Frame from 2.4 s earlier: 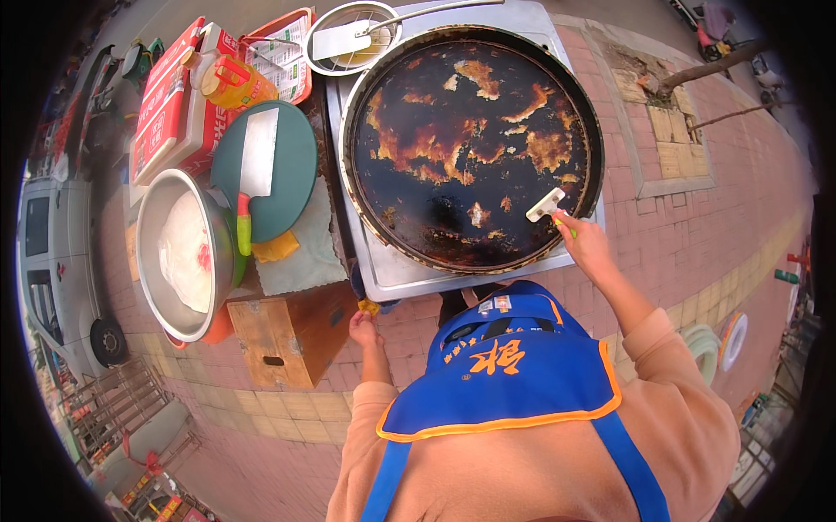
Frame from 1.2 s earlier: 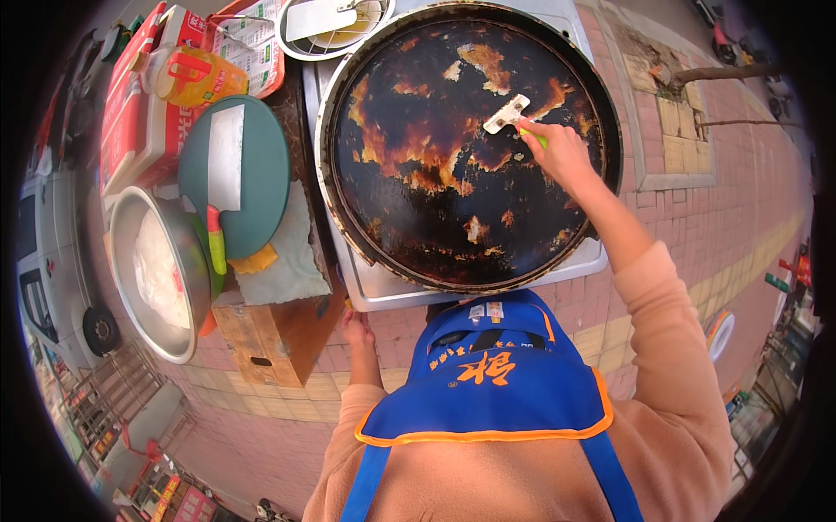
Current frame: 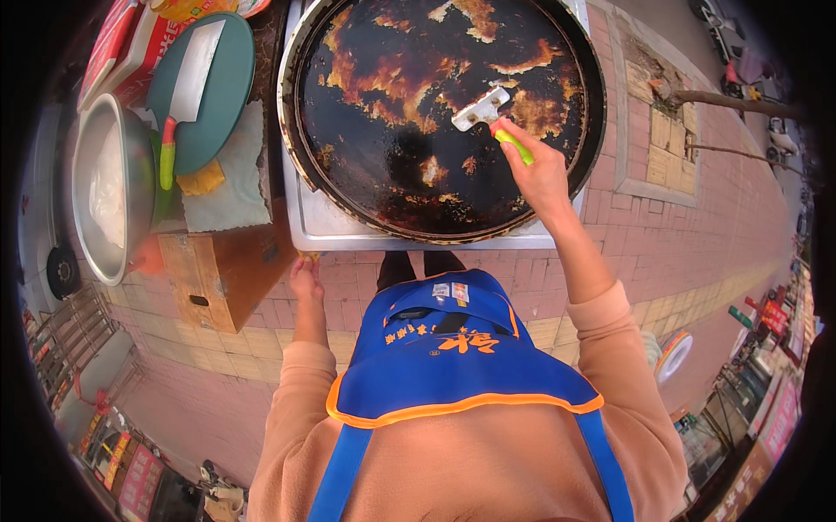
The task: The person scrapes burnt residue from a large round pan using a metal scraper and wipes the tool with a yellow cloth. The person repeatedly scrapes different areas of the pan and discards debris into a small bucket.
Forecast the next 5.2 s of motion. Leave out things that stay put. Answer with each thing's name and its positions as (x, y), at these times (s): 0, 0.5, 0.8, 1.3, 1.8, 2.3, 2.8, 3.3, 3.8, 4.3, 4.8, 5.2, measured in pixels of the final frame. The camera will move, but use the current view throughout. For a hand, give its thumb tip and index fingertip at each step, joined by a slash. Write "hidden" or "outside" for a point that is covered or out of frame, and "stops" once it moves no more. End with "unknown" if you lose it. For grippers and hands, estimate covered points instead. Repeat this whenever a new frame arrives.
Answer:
metal scraper with green handle: (494, 123) (519, 209) (511, 192) (494, 156) (471, 116) (456, 97) (434, 67) (409, 35) (394, 17) outside outside (480, 152)
right hand: (507, 145)/(506, 122) (529, 228)/(526, 210) (521, 208)/(516, 192) (505, 171)/(500, 156) (483, 128)/(477, 116) (466, 108)/(462, 96) (443, 76)/(441, 65) (417, 42)/(417, 34) (401, 20)/(403, 15) (387, 5)/outside (391, 9)/outside (493, 174)/(491, 146)

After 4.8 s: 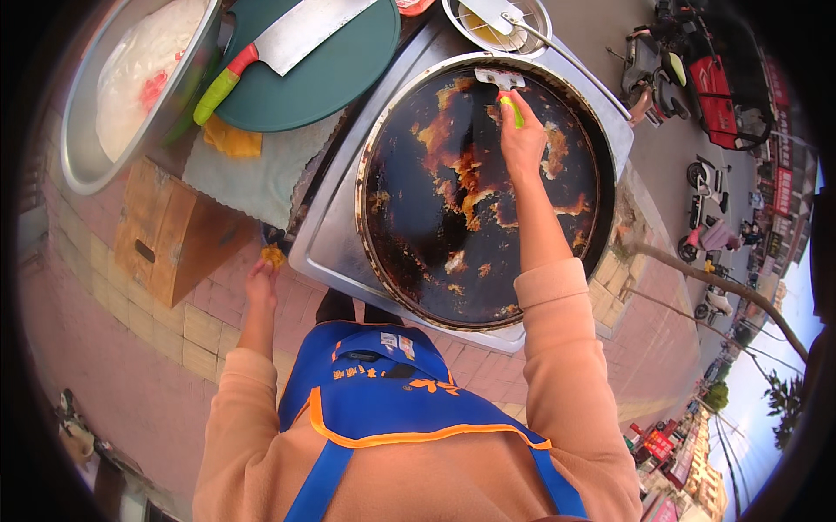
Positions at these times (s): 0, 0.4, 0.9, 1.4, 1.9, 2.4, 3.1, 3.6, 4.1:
metal scraper with green handle: (506, 93) (498, 263) (490, 284) (489, 257) (483, 225) (478, 198) (476, 150) (475, 128) (475, 116)
right hand: (506, 106)/(514, 92) (500, 284)/(510, 262) (492, 301)/(497, 283) (492, 274)/(494, 256) (487, 243)/(489, 226) (483, 217)/(488, 202) (478, 164)/(484, 150) (477, 141)/(483, 129) (478, 128)/(482, 115)

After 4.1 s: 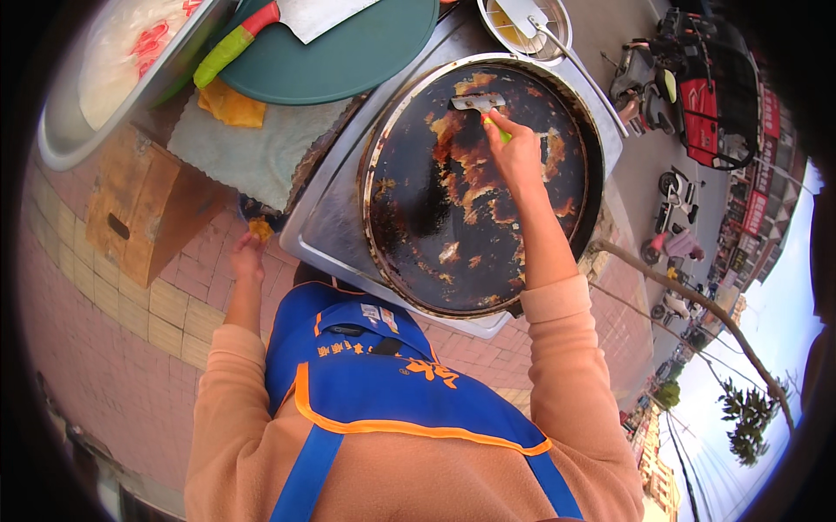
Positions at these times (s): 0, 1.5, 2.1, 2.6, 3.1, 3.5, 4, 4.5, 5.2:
metal scraper with green handle: (486, 112) (485, 174) (485, 278) (476, 233) (470, 218) (468, 190) (457, 154) (454, 148) (454, 148)
right hand: (487, 125)/(492, 112) (487, 199)/(505, 174) (487, 296)/(492, 282) (477, 253)/(481, 235) (474, 238)/(477, 222) (474, 206)/(475, 188) (465, 171)/(461, 154) (467, 165)/(460, 146) (467, 165)/(459, 146)

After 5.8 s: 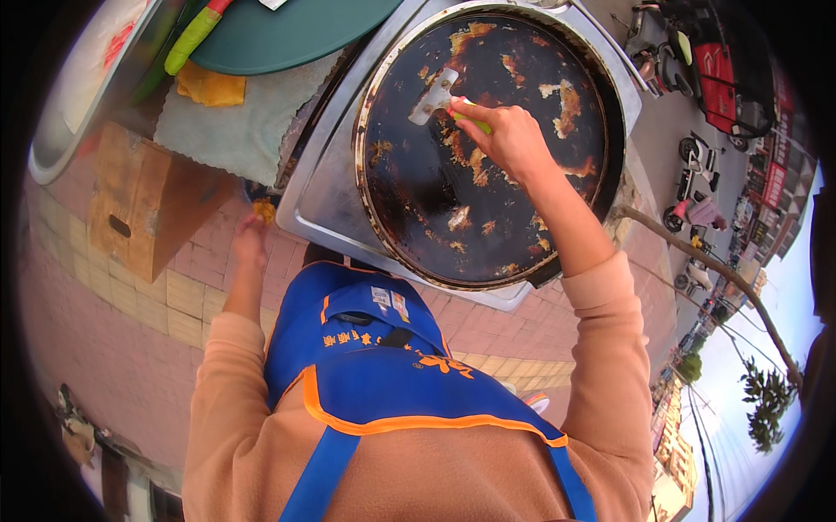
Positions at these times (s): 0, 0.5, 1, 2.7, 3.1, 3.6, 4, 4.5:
metal scraper with green handle: (449, 106) (433, 114) (440, 97) (455, 65) (452, 54) (489, 103) (373, 220) (254, 328)
small stained yellow cloth: (264, 210) (261, 212) (263, 216) (260, 216) (261, 212) (248, 208) (238, 233) (203, 265)
left hand: (259, 217)/(253, 214) (258, 219)/(252, 215) (258, 222)/(252, 220) (256, 220)/(250, 217) (256, 218)/(251, 215) (241, 213)/(237, 208) (226, 242)/(223, 231) (189, 270)/(183, 260)
right hand: (462, 123)/(454, 108) (446, 133)/(437, 118) (453, 113)/(445, 95) (462, 76)/(462, 62) (461, 68)/(463, 52) (490, 129)/(508, 106) (392, 246)/(408, 226) (295, 326)/(273, 336)

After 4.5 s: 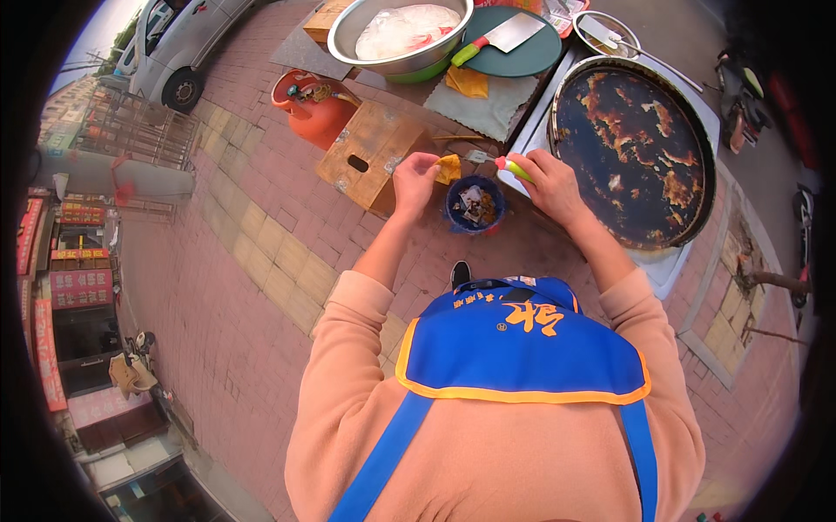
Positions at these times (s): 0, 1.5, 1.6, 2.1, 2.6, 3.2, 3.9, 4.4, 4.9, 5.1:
metal scraper with green handle: (498, 162) (462, 155) (463, 153) (474, 149) (511, 149) (639, 245) (645, 214) (613, 143) (648, 232) (648, 241)
small stained yellow cloth: (448, 168) (434, 151) (434, 153) (438, 154) (434, 158) (443, 174) (455, 183) stops
left hand: (437, 167)/(435, 161) (429, 147)/(428, 139) (429, 147)/(427, 139) (430, 146)/(429, 139) (424, 153)/(423, 147) (432, 170)/(429, 165) (446, 180)/(442, 176) stops
right hand: (520, 177)/(513, 157) (500, 171)/(472, 149) (500, 170)/(473, 147) (501, 166)/(483, 141) (515, 171)/(520, 160) (634, 259)/(645, 255) (648, 224)/(647, 218) (616, 149)/(615, 146) (650, 243)/(652, 230) (652, 254)/(653, 243)

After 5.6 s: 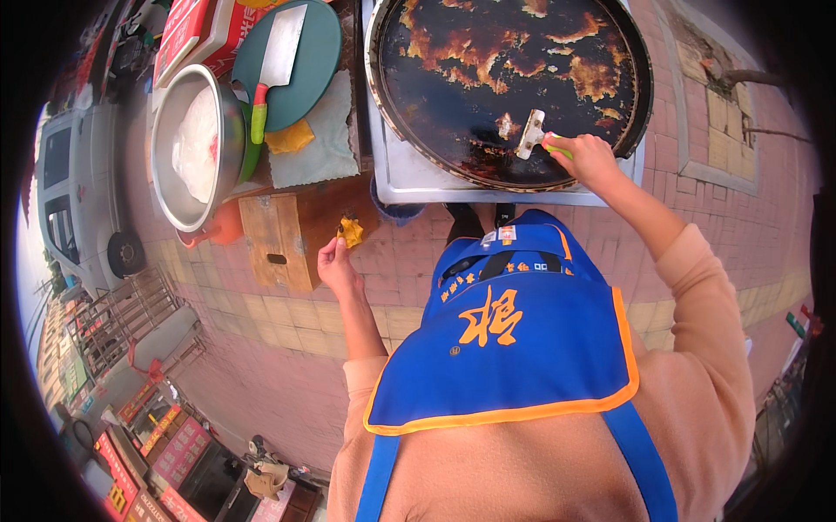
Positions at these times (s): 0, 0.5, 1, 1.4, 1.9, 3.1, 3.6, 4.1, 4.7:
metal scraper with green handle: (543, 140) (518, 121) (490, 104) (472, 92) (441, 81) (536, 119) (591, 161) (558, 150) (531, 137)
right hand: (553, 152)/(548, 143) (529, 132)/(522, 122) (500, 115)/(496, 106) (484, 102)/(478, 95) (452, 88)/(445, 80) (554, 135)/(545, 110) (606, 177)/(597, 160) (574, 165)/(563, 150) (547, 149)/(537, 136)

